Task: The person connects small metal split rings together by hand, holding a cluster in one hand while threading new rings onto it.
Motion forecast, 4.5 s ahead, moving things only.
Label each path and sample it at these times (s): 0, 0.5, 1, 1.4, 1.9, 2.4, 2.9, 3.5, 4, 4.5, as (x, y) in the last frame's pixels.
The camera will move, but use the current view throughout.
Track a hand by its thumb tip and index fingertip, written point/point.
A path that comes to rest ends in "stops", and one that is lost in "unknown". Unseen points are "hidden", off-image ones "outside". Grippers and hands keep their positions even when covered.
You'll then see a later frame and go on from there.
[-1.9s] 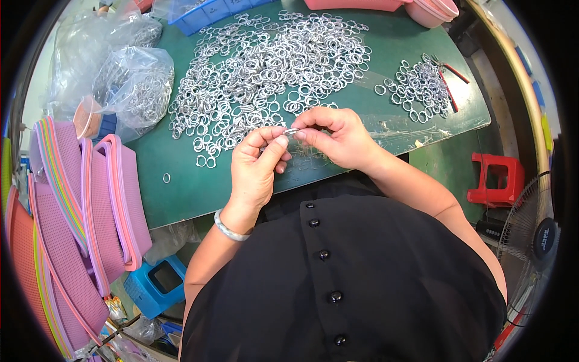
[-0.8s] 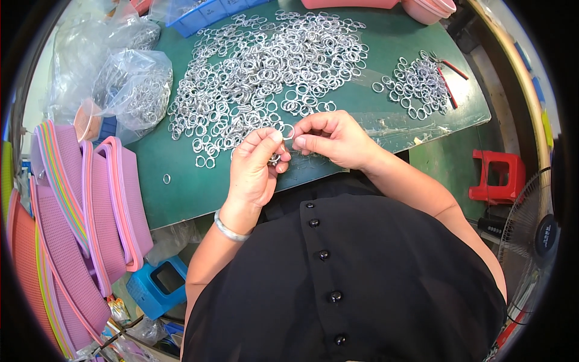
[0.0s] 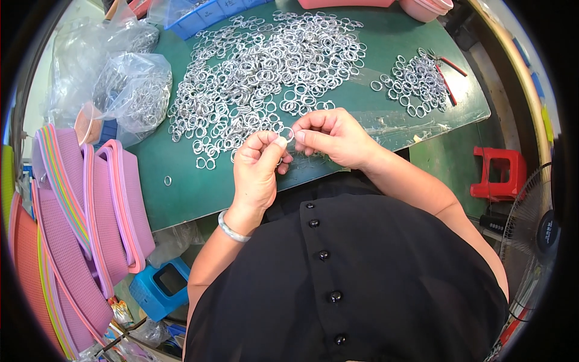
silver split ring: (286, 134) (288, 134) (291, 136) (290, 137) (290, 139) (291, 142) (294, 141) (296, 140) (299, 142) (292, 143)
left hand: (280, 138)/(279, 139) (283, 139)/(282, 140) (285, 140)/(285, 142) (285, 140)/(287, 140) (287, 141)/(288, 144) (288, 140)/(293, 140) (287, 141)/(295, 142) (282, 140)/(292, 140) (287, 146)/(293, 141) (280, 141)/(288, 146)
right hand: (298, 134)/(291, 135) (300, 133)/(294, 136) (302, 133)/(295, 137) (300, 140)/(292, 138) (302, 143)/(295, 143) (299, 148)/(299, 143) (298, 145)/(296, 131) (300, 144)/(298, 132) (300, 142)/(303, 138) (305, 145)/(303, 141)

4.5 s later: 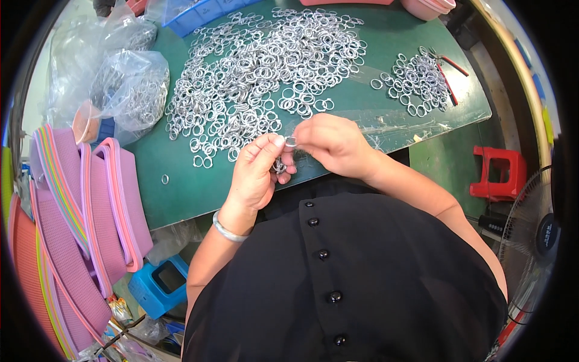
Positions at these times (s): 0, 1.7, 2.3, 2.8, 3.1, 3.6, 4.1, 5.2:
bunch of silver metal rings: (279, 167) (267, 157) stops
left hand: (278, 139)/(286, 145) (288, 145)/(292, 145) stops

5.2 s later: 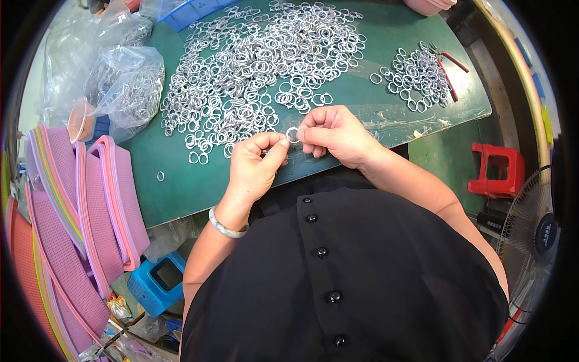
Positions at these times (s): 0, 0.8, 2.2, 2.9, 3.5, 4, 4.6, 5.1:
bunch of silver metal rings: (263, 153) (262, 154) (262, 153) (260, 153) (273, 167) (273, 158) (280, 164) (281, 164)
silver split ring: (293, 135) (292, 136) (294, 136) (290, 136) (290, 140) (277, 140) hidden hidden
silver split ring: (326, 98) (326, 98) (326, 98) (326, 98) (326, 98) (326, 98) (308, 121) (298, 132)
left hand: (286, 141)/(290, 144) (285, 143)/(289, 145) (286, 142)/(291, 143) (283, 142)/(286, 141) (279, 143)/(284, 136) (271, 140)/(280, 131) (287, 139)/(294, 135) (291, 135)/(296, 139)
right hand: (299, 132)/(301, 137) (297, 133)/(301, 140) (299, 135)/(301, 140) (298, 136)/(298, 139) (302, 139)/(301, 134) (329, 103)/(329, 91) (315, 124)/(315, 117) (311, 132)/(312, 129)

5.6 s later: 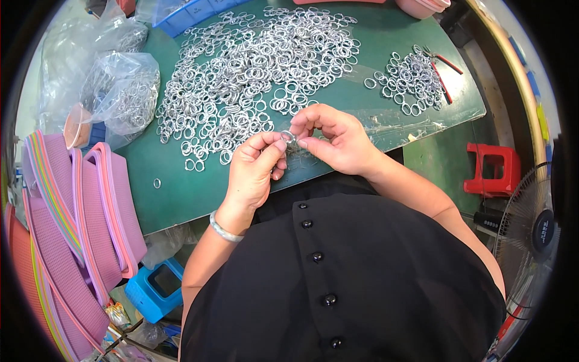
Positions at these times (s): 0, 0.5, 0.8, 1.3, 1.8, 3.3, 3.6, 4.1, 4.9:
bunch of silver metal rings: (274, 167) (265, 159) (267, 164) (276, 169) (276, 167) (268, 157) (268, 159) (273, 162) (271, 165)
silver split ring: hidden (309, 120) (311, 121) (296, 135) (295, 143) (272, 148) hidden hidden hidden
silver split ring: hidden (297, 113) (297, 113) (297, 113) (297, 113) (297, 113) (297, 112) (298, 128) (291, 127)
left hand: (281, 141)/(285, 139) (262, 145)/(271, 132) (268, 141)/(276, 137) (287, 144)/(292, 141) (284, 141)/(289, 141) (261, 140)/(275, 133) (268, 138)/(275, 136) (277, 135)/(285, 134) (275, 137)/(286, 137)
right hand: (304, 141)/(296, 123) (317, 120)/(314, 113) (315, 122)/(313, 116) (304, 141)/(305, 136) (298, 147)/(296, 137) (307, 113)/(302, 102) (301, 115)/(295, 104) (298, 125)/(293, 122) (296, 127)/(295, 124)

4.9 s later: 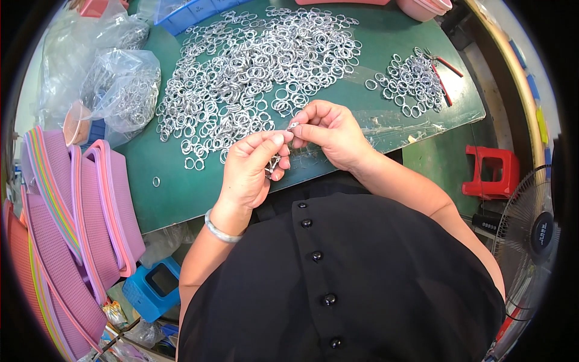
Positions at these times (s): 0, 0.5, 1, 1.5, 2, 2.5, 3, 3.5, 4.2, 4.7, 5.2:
bunch of silver metal rings: (272, 165) (276, 168) (275, 167) (275, 161) (266, 162) (269, 163) (260, 155) (270, 169) (268, 164) (260, 161) (270, 168)
silver split ring: (292, 127) (289, 134) (289, 134) (281, 146) hidden hidden hidden hidden hidden hidden hidden
silver split ring: (283, 110) (283, 110) (283, 110) (283, 110) (279, 107) (276, 125) (283, 136) (279, 133) (269, 139) hidden hidden
silver split ring: hidden hidden hidden hidden hidden hidden (281, 118) (281, 118) (281, 118) (280, 114) (280, 130)
left hand: (277, 137)/(287, 137) (283, 140)/(289, 142) (282, 141)/(286, 137) (274, 137)/(283, 134) (268, 134)/(277, 131) (276, 132)/(277, 130) (278, 143)/(276, 138) (276, 141)/(280, 137) (270, 138)/(280, 132) (257, 135)/(270, 133) (275, 138)/(282, 137)
right hand: (297, 127)/(297, 123) (302, 131)/(302, 128) (299, 136)/(295, 130) (296, 144)/(290, 139) (286, 110)/(283, 101) (290, 125)/(278, 119) (292, 138)/(285, 133) (293, 137)/(288, 131) (305, 121)/(301, 114) (287, 120)/(284, 111) (291, 130)/(291, 125)

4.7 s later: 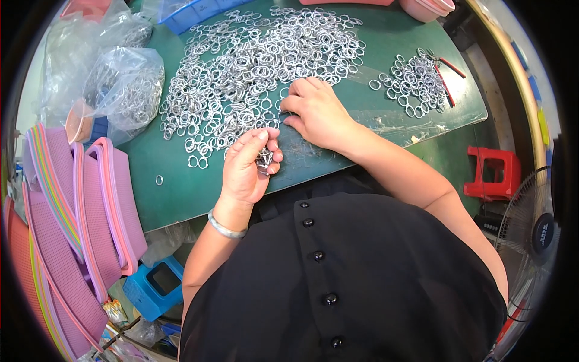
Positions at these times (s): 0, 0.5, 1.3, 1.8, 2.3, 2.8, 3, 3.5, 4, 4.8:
bunch of silver metal rings: (264, 160) (274, 166) (275, 165) (278, 163) (275, 160) (273, 159) (273, 159) (272, 156) (272, 155) (275, 160)
silver split ring: (284, 113) (284, 129) (289, 131) (288, 134) (279, 140) (274, 137) (275, 136) hidden hidden hidden
left hand: (261, 134)/(274, 132) (279, 137)/(287, 136) (278, 136)/(284, 138) (278, 136)/(287, 135) (273, 133)/(281, 133) (271, 134)/(282, 135) (271, 133)/(282, 136) (268, 134)/(274, 136) (270, 135)/(274, 135) (277, 134)/(280, 138)
right hand: (291, 119)/(288, 110) (296, 129)/(296, 124) (300, 136)/(294, 125) (300, 142)/(291, 123) (305, 134)/(296, 120) (309, 123)/(304, 117) (308, 126)/(304, 121) (319, 114)/(312, 107) (311, 115)/(310, 111) (314, 117)/(310, 114)

